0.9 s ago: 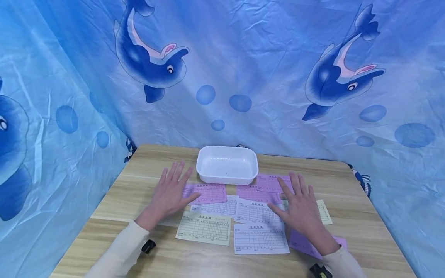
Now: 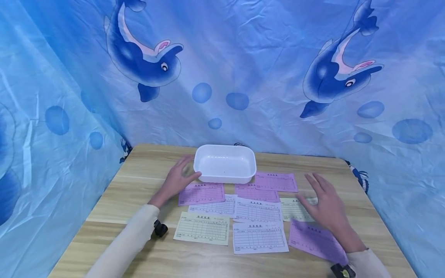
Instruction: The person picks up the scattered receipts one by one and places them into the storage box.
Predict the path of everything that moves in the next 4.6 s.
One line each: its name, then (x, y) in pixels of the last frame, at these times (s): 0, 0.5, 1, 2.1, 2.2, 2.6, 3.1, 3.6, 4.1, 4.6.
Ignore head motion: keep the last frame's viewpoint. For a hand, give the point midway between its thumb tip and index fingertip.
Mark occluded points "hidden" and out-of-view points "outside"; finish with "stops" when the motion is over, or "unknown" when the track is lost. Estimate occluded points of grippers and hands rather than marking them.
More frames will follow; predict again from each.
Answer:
pink receipt: (276, 181) (276, 181) (276, 181) (275, 181) (275, 181) (276, 181) (280, 179) (283, 172) (285, 165) (278, 157)
right hand: (300, 187) (303, 175) (294, 171) (289, 178) (289, 179) (291, 179) (295, 173) (300, 167) (303, 160) (297, 152)

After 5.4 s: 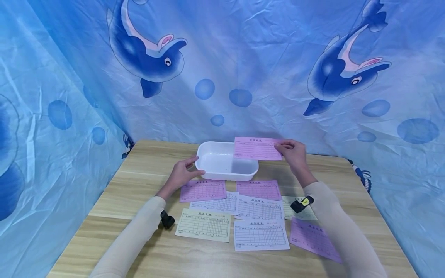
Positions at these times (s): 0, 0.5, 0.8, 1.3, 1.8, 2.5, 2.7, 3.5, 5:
pink receipt: (258, 149) (244, 147) (235, 148) (227, 152) (222, 156) (221, 162) stops
right hand: (274, 144) (259, 144) (251, 144) (240, 147) (233, 149) (230, 153) (231, 151) (259, 146) (323, 193)

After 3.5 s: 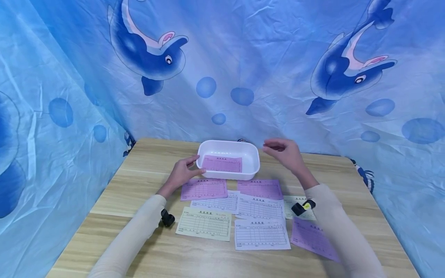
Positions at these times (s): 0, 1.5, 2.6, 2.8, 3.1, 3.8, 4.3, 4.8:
yellow receipt: (298, 208) (298, 208) (311, 207) (311, 206) (311, 201) (309, 185) (300, 173) (292, 159)
right hand: (261, 146) (325, 193) (322, 203) (323, 202) (327, 199) (328, 186) (319, 175) (311, 161)

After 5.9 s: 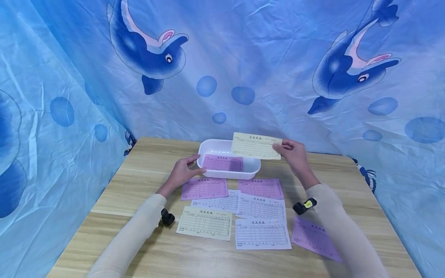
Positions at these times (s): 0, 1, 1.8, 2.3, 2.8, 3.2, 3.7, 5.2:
yellow receipt: (257, 146) (231, 150) (222, 155) (222, 159) (223, 163) stops
right hand: (272, 145) (244, 144) (232, 150) (231, 151) (240, 144) (253, 141) (279, 154) (345, 226)

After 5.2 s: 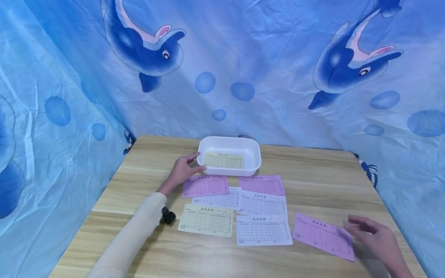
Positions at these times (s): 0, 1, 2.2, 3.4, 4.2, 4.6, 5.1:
pink receipt: (323, 236) (322, 237) (326, 228) (303, 184) (267, 158) (253, 149) (240, 145)
right hand: (347, 222) (341, 233) (350, 225) (327, 181) (288, 152) (272, 142) (256, 137)

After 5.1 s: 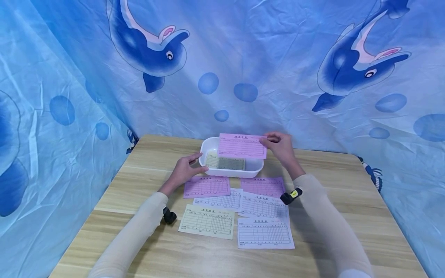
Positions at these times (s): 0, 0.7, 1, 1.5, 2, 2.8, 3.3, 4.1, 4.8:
pink receipt: (243, 146) (229, 153) (227, 155) (224, 159) stops
right hand: (258, 138) (242, 144) (239, 147) (234, 148) (245, 139) (272, 165) (279, 194) (283, 220) (283, 223)

